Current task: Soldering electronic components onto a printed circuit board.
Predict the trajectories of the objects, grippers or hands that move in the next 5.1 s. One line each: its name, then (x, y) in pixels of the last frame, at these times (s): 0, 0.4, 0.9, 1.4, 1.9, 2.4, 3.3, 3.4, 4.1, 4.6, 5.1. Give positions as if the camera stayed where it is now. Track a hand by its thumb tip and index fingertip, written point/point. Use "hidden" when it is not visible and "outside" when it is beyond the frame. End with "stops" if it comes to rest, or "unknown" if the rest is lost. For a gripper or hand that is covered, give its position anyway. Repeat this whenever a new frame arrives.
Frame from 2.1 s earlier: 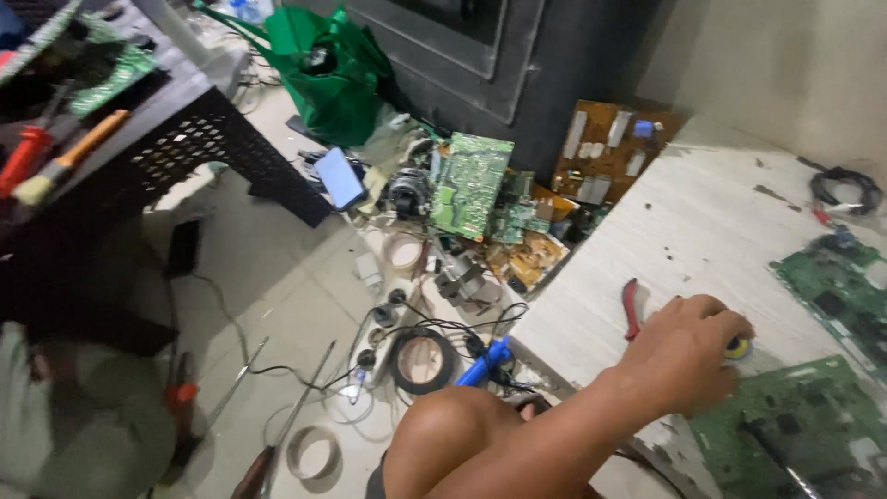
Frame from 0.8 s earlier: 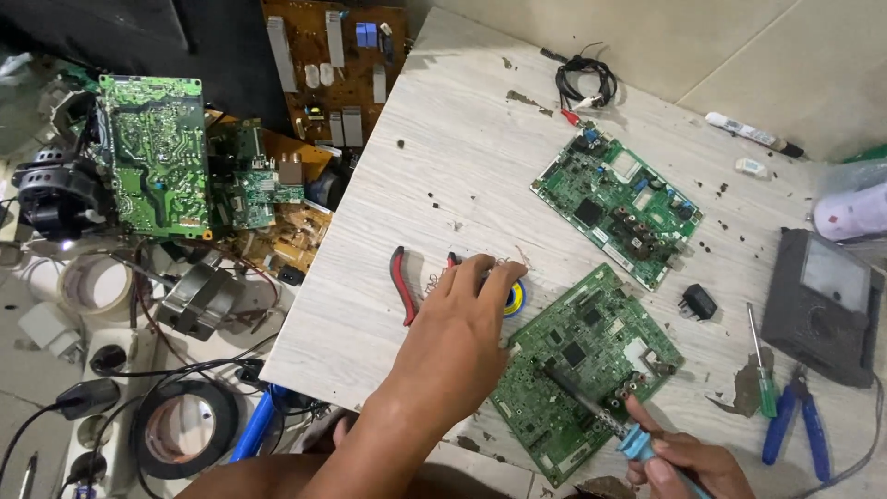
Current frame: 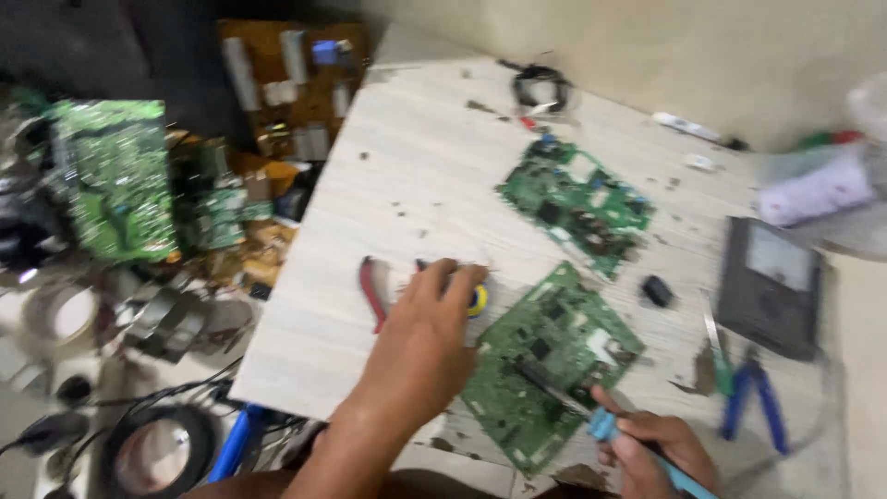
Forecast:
light blue soldering iron: (603, 424) (613, 409) (672, 392) (656, 448) (591, 410) (639, 422) (639, 449) (640, 448) (636, 447) stops
green-handled screwdriver: (718, 352) (718, 352) (743, 361) (768, 371) (675, 367) (528, 361) (496, 349) (498, 349) (492, 349) (500, 352) (489, 355)
left hand: (468, 353)/(483, 271) (469, 341)/(500, 273) (736, 328)/(774, 287) (729, 384)/(722, 379) (750, 345)/(751, 324) (519, 369)/(525, 351) (451, 348)/(493, 336) (450, 350)/(494, 339) (435, 351)/(486, 349) (456, 357)/(504, 349) (467, 348)/(478, 358)
right hand: (623, 435)/(615, 415) (627, 427)/(633, 414) (679, 404)/(682, 396) (661, 405)/(634, 401) (601, 413)/(592, 405) (651, 429)/(650, 431) (660, 462)/(658, 444) (661, 463)/(660, 450) (658, 460)/(657, 447) (654, 462)/(656, 453) (654, 455)/(654, 443)

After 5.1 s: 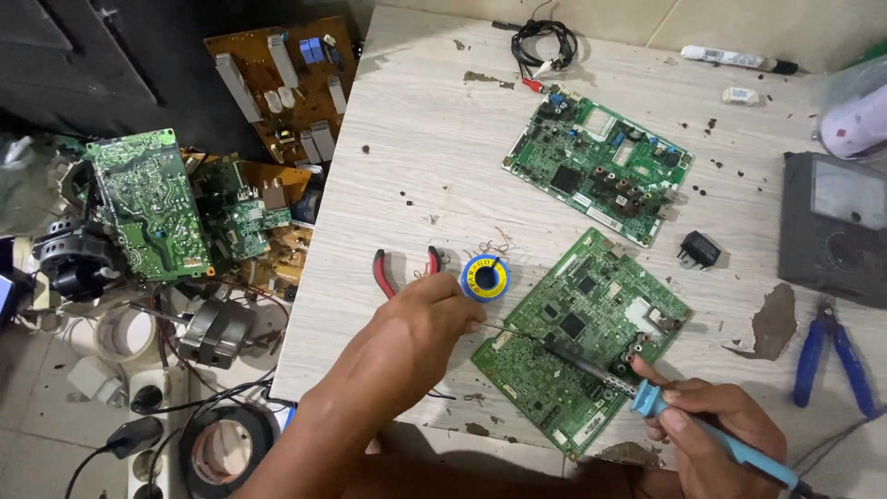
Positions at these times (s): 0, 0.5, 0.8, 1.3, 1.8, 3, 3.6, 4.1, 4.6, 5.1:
left hand: (462, 319)/(474, 327) (467, 320)/(477, 322) (462, 317)/(477, 324) (447, 315)/(484, 315) (440, 315)/(481, 314) (435, 317)/(479, 317) (438, 318)/(481, 317) (440, 317)/(479, 316) (432, 325)/(478, 325) (465, 318)/(481, 318)

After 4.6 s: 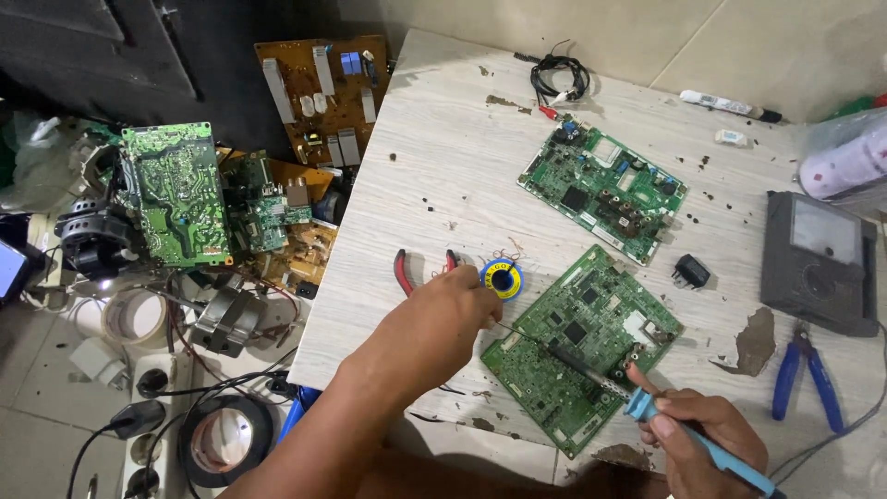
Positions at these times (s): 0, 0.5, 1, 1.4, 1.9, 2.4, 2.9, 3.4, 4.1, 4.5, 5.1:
left hand: (449, 323)/(490, 326) (480, 318)/(494, 321) (470, 315)/(491, 322) (474, 315)/(492, 325) (452, 319)/(495, 322) stops
right hand: (662, 414)/(659, 404) (661, 417)/(661, 406) (664, 418)/(662, 403) (662, 416)/(661, 407) (651, 423)/(648, 408) (650, 421)/(646, 408) (651, 423)/(644, 409) (651, 422)/(647, 405) (649, 427)/(648, 406) (654, 427)/(649, 410) (662, 420)/(657, 405)

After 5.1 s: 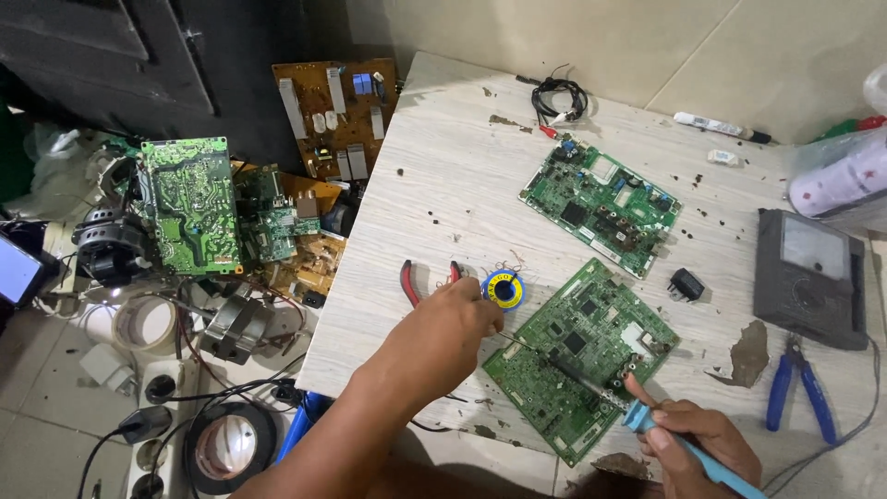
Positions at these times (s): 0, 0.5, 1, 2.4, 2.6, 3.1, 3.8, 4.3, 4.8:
left hand: (455, 328)/(493, 330) (463, 327)/(495, 329) (462, 328)/(495, 330) (459, 333)/(488, 335) (480, 331)/(493, 333) (471, 339)/(494, 339) (470, 345)/(493, 346) (481, 333)/(503, 338) (486, 338)/(497, 343)

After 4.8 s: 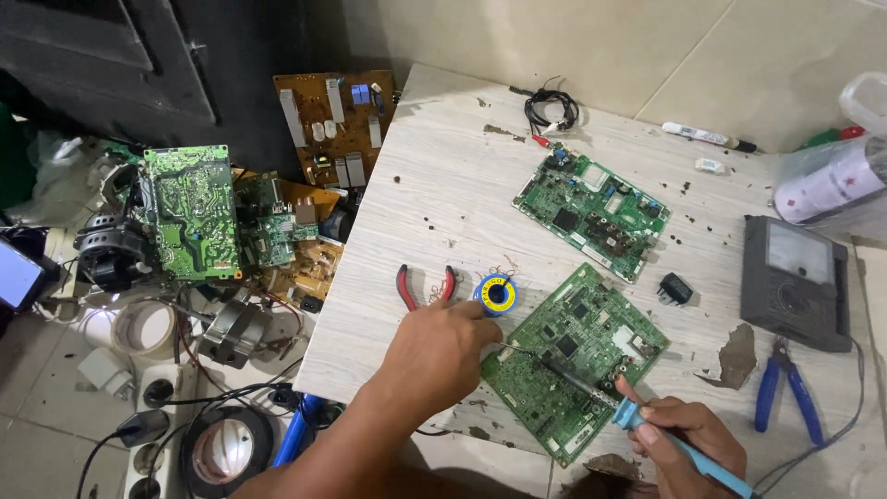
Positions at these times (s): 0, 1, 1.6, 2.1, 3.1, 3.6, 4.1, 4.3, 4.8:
left hand: (480, 341)/(490, 346) (471, 338)/(492, 344) (479, 355)/(495, 350) (462, 350)/(495, 348) (481, 353)/(496, 349) (467, 356)/(496, 348) (478, 354)/(494, 349) (466, 348)/(490, 351) (474, 345)/(487, 349)
right hand: (645, 423)/(644, 404) (648, 426)/(647, 409) (645, 425)/(643, 412) (649, 425)/(648, 404) (647, 425)/(644, 414) (644, 429)/(641, 408) (635, 438)/(637, 417) (635, 433)/(633, 415) (636, 434)/(628, 420)

